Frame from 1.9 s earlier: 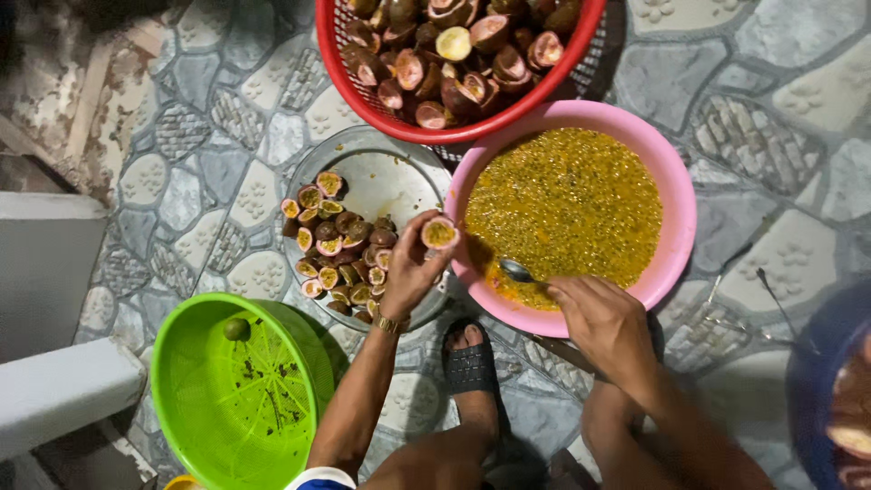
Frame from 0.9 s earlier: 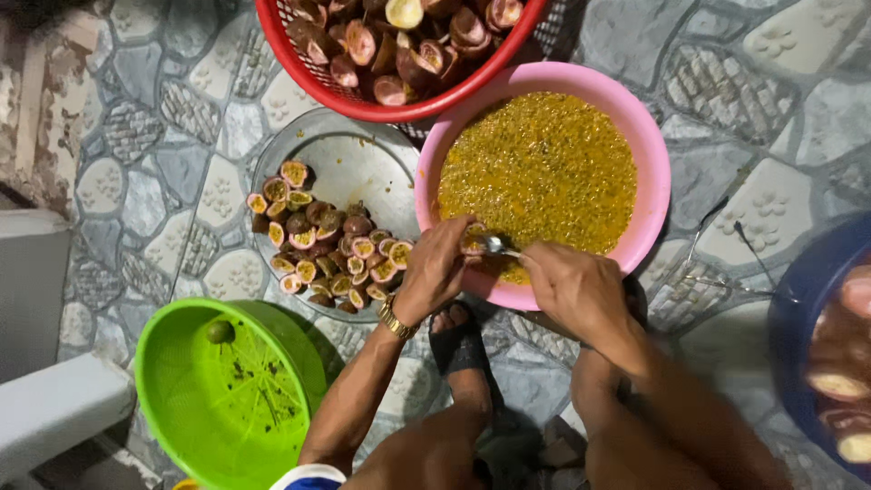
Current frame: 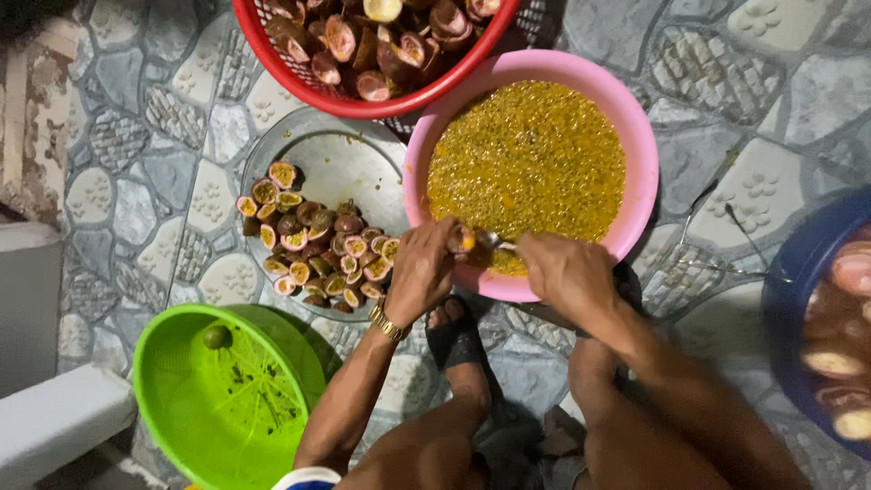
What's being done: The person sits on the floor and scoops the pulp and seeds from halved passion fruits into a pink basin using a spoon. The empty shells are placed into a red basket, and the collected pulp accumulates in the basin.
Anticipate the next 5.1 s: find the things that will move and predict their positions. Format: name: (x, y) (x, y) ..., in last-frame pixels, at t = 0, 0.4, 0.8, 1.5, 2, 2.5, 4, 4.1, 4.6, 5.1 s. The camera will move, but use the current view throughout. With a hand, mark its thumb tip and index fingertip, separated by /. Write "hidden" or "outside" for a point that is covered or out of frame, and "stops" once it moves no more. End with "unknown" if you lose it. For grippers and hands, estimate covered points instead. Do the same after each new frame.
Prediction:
metal spoon: (495, 242) (480, 245) (487, 244) (449, 259) (466, 262) (488, 275) (479, 258) (472, 243) (483, 243) (502, 238)
passion fruit half: (464, 241) (452, 248) (433, 254) (428, 263) (426, 269) (360, 106) hidden hidden hidden hidden
passion fruit half: hidden hidden hidden hidden hidden hidden (313, 181) (350, 198) (463, 240) (486, 234)
left hand: (456, 260)/(457, 222) (457, 267)/(450, 229) (439, 276)/(429, 240) (436, 283)/(425, 251) (442, 285)/(430, 270) (375, 114)/(362, 96) (326, 195)/(297, 164) (366, 216)/(331, 180) (477, 267)/(459, 213) (491, 258)/(481, 207)
right hand: (532, 260)/(533, 265) (511, 253)/(508, 264) (510, 262)/(517, 271) (472, 267)/(471, 272) (487, 278)/(480, 265) (511, 283)/(515, 290) (509, 267)/(506, 257) (508, 258)/(500, 246) (520, 254)/(500, 244) (536, 258)/(524, 253)

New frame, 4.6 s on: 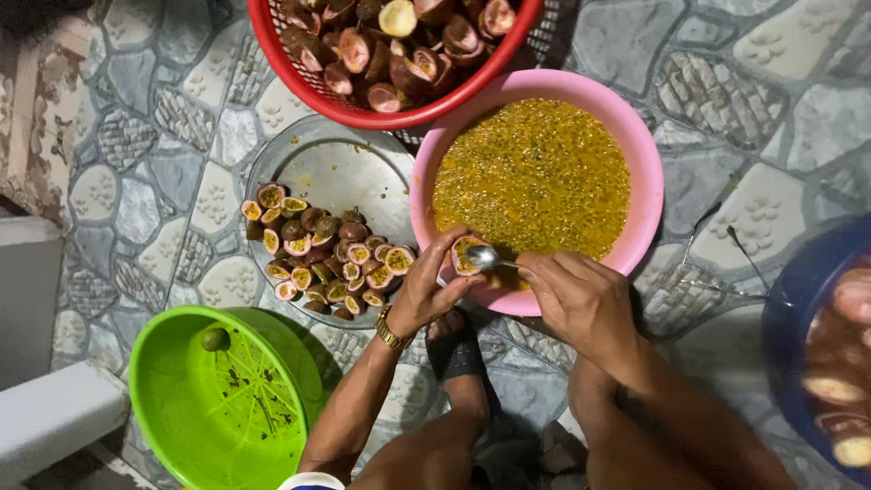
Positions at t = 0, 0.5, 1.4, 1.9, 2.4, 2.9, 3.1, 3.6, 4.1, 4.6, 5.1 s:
metal spoon: (491, 260) (509, 255) (502, 250) (504, 260) (490, 261) (488, 257) (455, 274) (461, 277) (474, 263) (473, 266) (466, 269)
passion fruit half: (470, 255) (493, 250) (481, 250) (473, 252) (463, 263) (441, 266) (439, 269) (446, 268) (437, 271) stops
left hand: (482, 282)/(466, 228) (497, 274)/(489, 223) (473, 261)/(482, 227) (459, 258)/(473, 231) (451, 276)/(462, 243) (448, 284)/(436, 251) (450, 285)/(434, 253) (452, 287)/(442, 248) (452, 287)/(436, 257) (448, 286)/(429, 257) (444, 292)/(425, 263)
right hand: (528, 272)/(508, 262) (543, 276)/(531, 270) (536, 267)/(525, 264) (534, 275)/(530, 267) (525, 265)/(510, 265) (524, 272)/(508, 265) (481, 287)/(475, 283) (485, 285)/(473, 277) (502, 273)/(491, 285) (494, 284)/(493, 287) (483, 286)/(489, 297)

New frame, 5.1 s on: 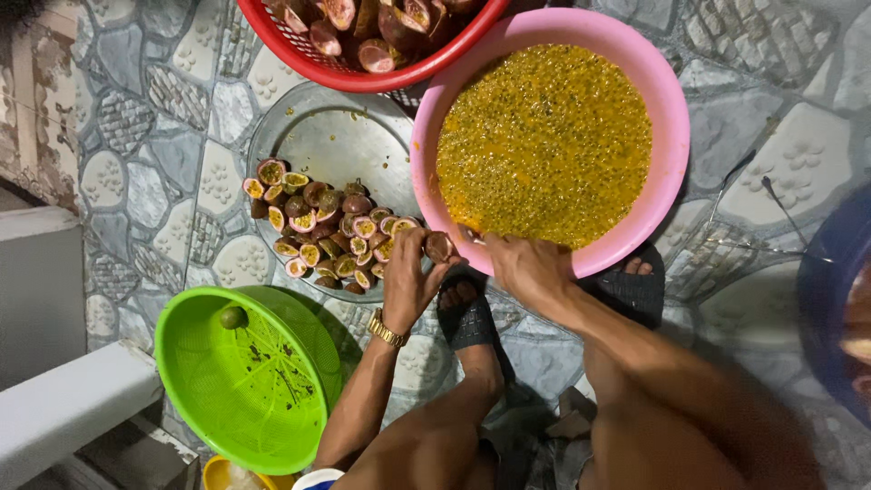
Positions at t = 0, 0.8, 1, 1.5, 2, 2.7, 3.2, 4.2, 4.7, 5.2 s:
metal spoon: (475, 238) (510, 248) (510, 253) (514, 271) (505, 273) (501, 233) (498, 237) (494, 225) (519, 218) (498, 228)
passion fruit half: (438, 246) (345, 70) outside hidden hidden hidden hidden hidden hidden hidden
passion fruit half: hidden hidden hidden hidden hidden (436, 210) (475, 225) (470, 222) (457, 222) (464, 235)
left hand: (453, 263)/(430, 234) (352, 69)/(343, 65) outside (363, 204)/(344, 185) (356, 180)/(353, 170) (444, 229)/(431, 183) (481, 245)/(475, 195) (476, 234)/(472, 204) (465, 233)/(457, 204) (477, 246)/(464, 220)
right hand: (493, 255)/(500, 266) (532, 262)/(542, 266) (536, 271)/(535, 263) (543, 289)/(541, 281) (535, 290)/(532, 286) (540, 244)/(525, 242) (534, 246)/(520, 243) (530, 235)/(522, 234) (548, 232)/(548, 233) (540, 239)/(534, 239)

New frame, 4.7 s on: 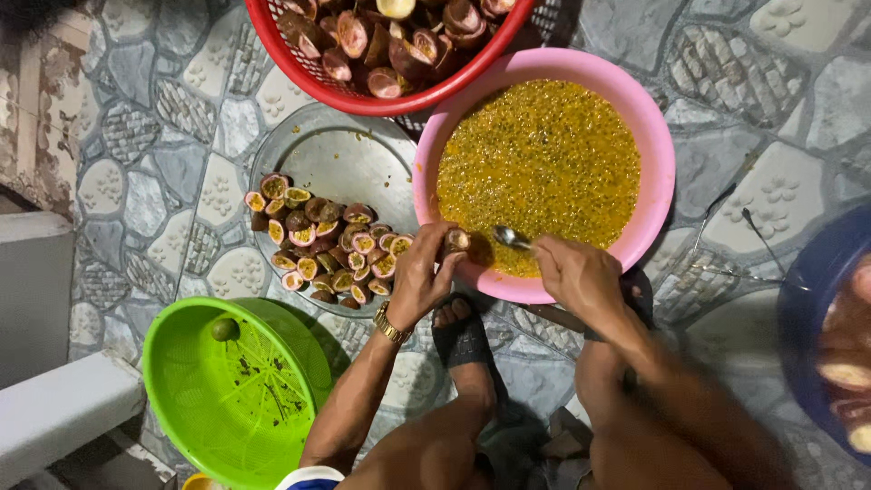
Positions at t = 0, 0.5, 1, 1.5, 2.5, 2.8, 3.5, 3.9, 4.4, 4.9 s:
metal spoon: (514, 240) (495, 247) (494, 249) (514, 258) (510, 290) (507, 287) (486, 247) (500, 245) stops
passion fruit half: (456, 241) (462, 253) (463, 255) (350, 42) hidden hidden hidden hidden hidden hidden
passion fruit half: hidden hidden hidden hidden (371, 202) (362, 192) (455, 228) (480, 232) (476, 238) (471, 239)
left hand: (463, 252)/(457, 224) (474, 265)/(462, 240) (470, 266)/(467, 236) (356, 64)/(327, 14) (370, 205)/(374, 187) (351, 190)/(357, 171) (467, 258)/(450, 199) (488, 257)/(481, 209) (483, 256)/(475, 213) (469, 259)/(470, 215)
right hand: (542, 253)/(542, 255) (535, 259)/(528, 259) (530, 260)/(519, 261) (542, 274)/(548, 273) (543, 303)/(538, 299) (540, 300)/(526, 289) (523, 260)/(508, 257) (533, 258)/(526, 256) (537, 263)/(533, 265) (535, 259)/(531, 255)

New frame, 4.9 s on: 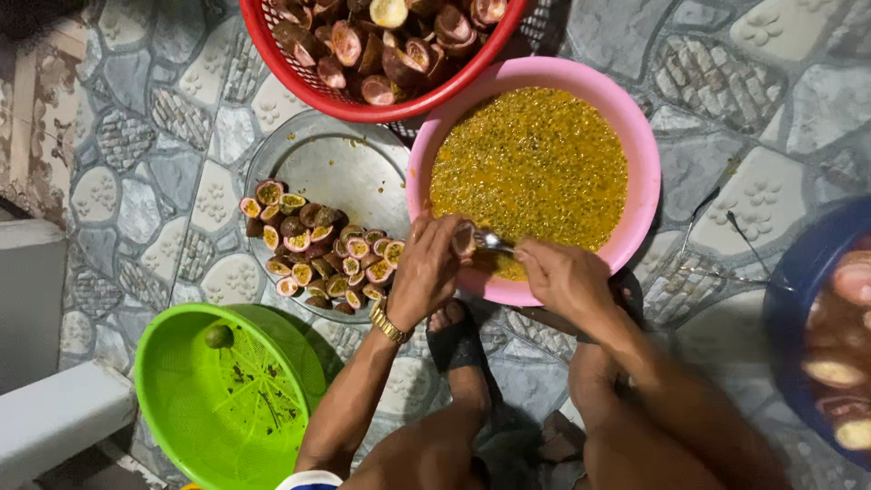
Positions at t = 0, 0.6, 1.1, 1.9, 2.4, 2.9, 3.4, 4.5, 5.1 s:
metal spoon: (495, 244) (487, 256) (502, 239) (465, 255) (467, 262) (495, 273) (507, 287) (469, 269) (491, 254)
passion fruit half: (464, 241) (462, 250) (439, 251) (432, 261) (426, 269) (361, 55) hidden hidden hidden
large passion fruit half: (395, 252) (395, 252) (395, 252) (395, 252) (395, 252) (395, 252) (395, 252) (419, 251) (475, 251)
left hand: (462, 261)/(462, 217) (455, 274)/(462, 226) (441, 275)/(434, 234) (440, 278)/(426, 242) (439, 293)/(429, 263) (373, 66)/(343, 25) (372, 253)/(363, 220) (436, 274)/(411, 223) (483, 281)/(472, 225)
right hand: (527, 260)/(523, 257) (511, 246)/(500, 260) (528, 260)/(530, 264) (485, 280)/(487, 284) (490, 283)/(489, 277) (512, 285)/(507, 267) (533, 308)/(530, 301) (506, 279)/(491, 271) (520, 265)/(508, 260)

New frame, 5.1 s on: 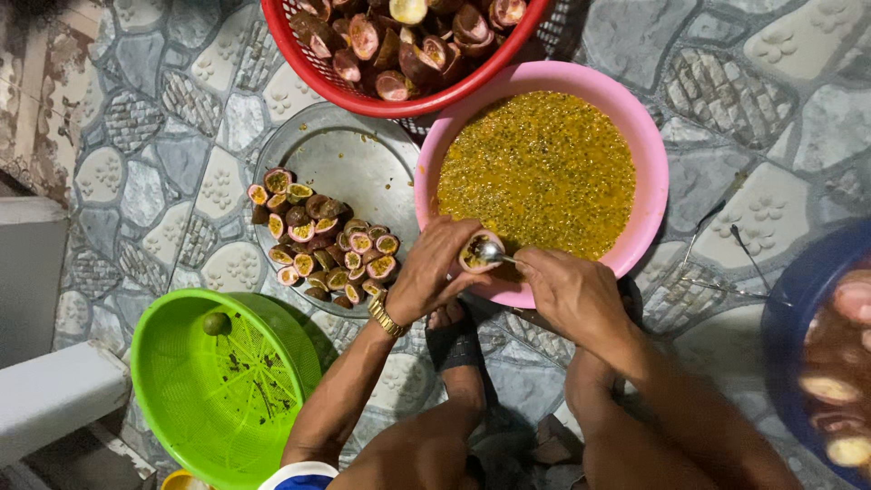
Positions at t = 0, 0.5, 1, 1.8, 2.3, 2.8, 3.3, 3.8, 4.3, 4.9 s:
metal spoon: (497, 255) (499, 252) (504, 246) (492, 249) (500, 249) (487, 258) (486, 260) (463, 259) (478, 260) (468, 261)
large passion fruit half: (480, 250) (490, 246) (479, 240) (479, 245) (473, 248) (467, 252) (442, 259) (438, 262) (435, 263) (430, 267)
left hand: (488, 280)/(479, 224) (494, 274)/(490, 218) (495, 269)/(480, 213) (485, 249)/(486, 215) (471, 276)/(469, 225) (471, 277)/(469, 230) (450, 282)/(436, 240) (453, 285)/(430, 245) (452, 285)/(427, 247) (454, 289)/(423, 252)
right hand: (525, 266)/(513, 261) (535, 261)/(518, 262) (538, 268)/(531, 269) (525, 261)/(516, 263) (542, 265)/(526, 258) (512, 269)/(507, 275) (511, 281)/(511, 281) (491, 284)/(492, 284) (496, 281)/(501, 286) (486, 282)/(485, 277)

